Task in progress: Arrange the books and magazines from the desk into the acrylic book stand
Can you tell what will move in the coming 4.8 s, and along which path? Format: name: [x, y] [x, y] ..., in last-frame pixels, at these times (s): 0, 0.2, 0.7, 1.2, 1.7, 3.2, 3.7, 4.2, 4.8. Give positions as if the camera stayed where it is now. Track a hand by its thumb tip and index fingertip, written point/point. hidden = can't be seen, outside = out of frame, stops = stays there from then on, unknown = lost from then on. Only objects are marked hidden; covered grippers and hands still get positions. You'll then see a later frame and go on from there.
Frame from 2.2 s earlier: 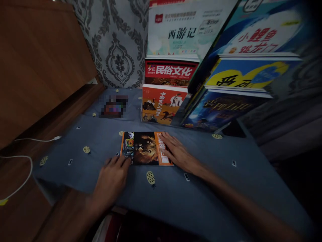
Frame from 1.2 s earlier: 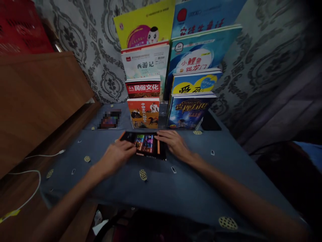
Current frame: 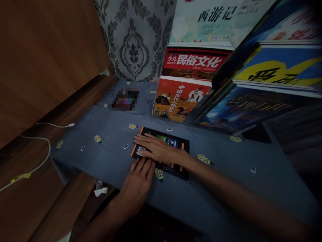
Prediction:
orange lion-cover animal book: [160, 152] [161, 152] [163, 150] [164, 151] [167, 152] [165, 151] [173, 139] [168, 132] [193, 87]
left hand: [148, 177]/[155, 162] [147, 175]/[155, 161] [148, 169]/[155, 161] [154, 174]/[160, 164] [182, 195]/[187, 176] [163, 167]/[164, 156] [150, 127]/[142, 137] [147, 124]/[147, 130] [164, 84]/[164, 88]
right hand: [138, 153]/[132, 142] [136, 145]/[133, 133] [147, 144]/[149, 131] [189, 153]/[180, 141] [195, 151]/[184, 138] [187, 156]/[179, 144] [180, 151]/[172, 142] [183, 145]/[178, 149] [204, 103]/[197, 105]

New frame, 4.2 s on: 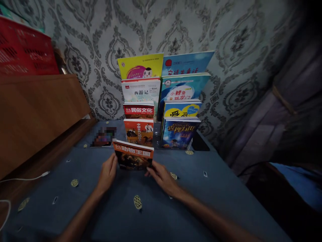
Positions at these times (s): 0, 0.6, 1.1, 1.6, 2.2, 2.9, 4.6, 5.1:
orange lion-cover animal book: [133, 157] [142, 125] [141, 133] stops
red and black landmarks book: [104, 137] [104, 137] [104, 137] [104, 137] [104, 137] [104, 137] hidden [149, 183]
left hand: [118, 155]/[121, 160] [126, 125]/[128, 127] [127, 131]/[128, 130] stops
right hand: [147, 166]/[147, 170] [154, 132]/[152, 134] [153, 137]/[151, 135] [153, 138]/[151, 133] [153, 138]/[151, 131] [153, 138]/[151, 130] [144, 168]/[140, 159] [140, 182]/[135, 174]

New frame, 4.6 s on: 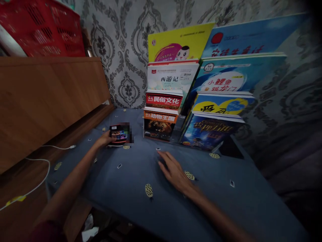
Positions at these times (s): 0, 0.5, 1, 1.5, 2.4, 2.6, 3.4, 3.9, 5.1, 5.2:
red and black landmarks book: hidden [163, 178] [157, 176] [157, 175] [156, 170] [156, 172] [159, 171] [156, 171] stops
right hand: [159, 161]/[155, 151] [153, 173]/[149, 165] [152, 175]/[151, 165] [141, 166]/[134, 153] [170, 153]/[162, 146] [170, 153]/[162, 146] [165, 159]/[161, 147] [166, 159]/[160, 150] [140, 205]/[133, 189] [141, 206]/[135, 187]

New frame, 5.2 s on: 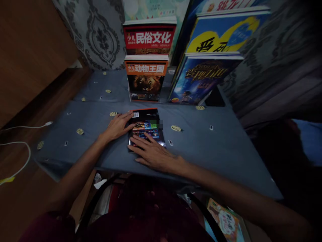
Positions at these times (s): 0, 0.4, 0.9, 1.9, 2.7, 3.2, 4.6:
red and black landmarks book: [146, 130] [145, 131] [150, 154] [144, 124] [144, 128] [145, 128] [145, 124]
left hand: [134, 124]/[135, 114] [134, 125]/[135, 117] [131, 191]/[140, 152] [131, 105]/[128, 119] [129, 119]/[133, 113] [132, 116]/[135, 113] [156, 149]/[166, 145]
right hand: [135, 160]/[128, 147] [152, 155]/[146, 137] [171, 176]/[158, 165] [155, 114]/[160, 121] [130, 119]/[127, 108] [152, 115]/[149, 107] [156, 115]/[154, 106]

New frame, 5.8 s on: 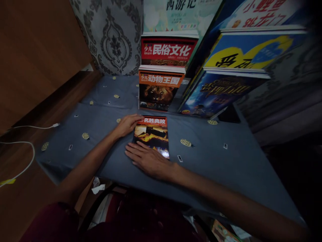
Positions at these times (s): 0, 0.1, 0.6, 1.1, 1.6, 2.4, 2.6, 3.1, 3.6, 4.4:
red and black landmarks book: [151, 137] [151, 137] [154, 137] [154, 138] [155, 138] [157, 129] [157, 129] [155, 126] [167, 77] [161, 84]
right hand: [132, 163]/[122, 154] [132, 163]/[125, 152] [156, 128]/[157, 119] [158, 133]/[157, 122] [165, 128]/[163, 118] [180, 138]/[176, 142] [181, 139]/[176, 144] [181, 134]/[176, 138] [192, 79]/[185, 78] [181, 85]/[174, 83]

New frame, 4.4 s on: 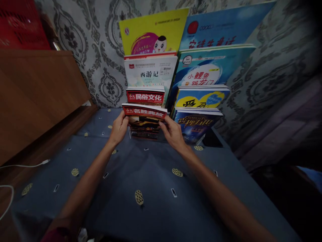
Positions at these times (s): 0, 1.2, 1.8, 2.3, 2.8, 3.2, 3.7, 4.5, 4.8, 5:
left hand: [127, 116]/[133, 113] [128, 121]/[130, 119] [130, 117]/[133, 106] [130, 117]/[127, 105] [130, 117]/[130, 108] [129, 116]/[130, 107] [129, 113]/[131, 105] [132, 99]/[129, 89] [131, 97]/[129, 88] [130, 90]/[128, 82]
right hand: [159, 122]/[155, 119] [158, 127]/[156, 127] [159, 124]/[158, 117] [158, 122]/[156, 118] [158, 124]/[155, 120] [155, 124]/[155, 116] [155, 118]/[158, 106] [157, 104]/[161, 93] [157, 103]/[161, 92] [158, 98]/[165, 86]

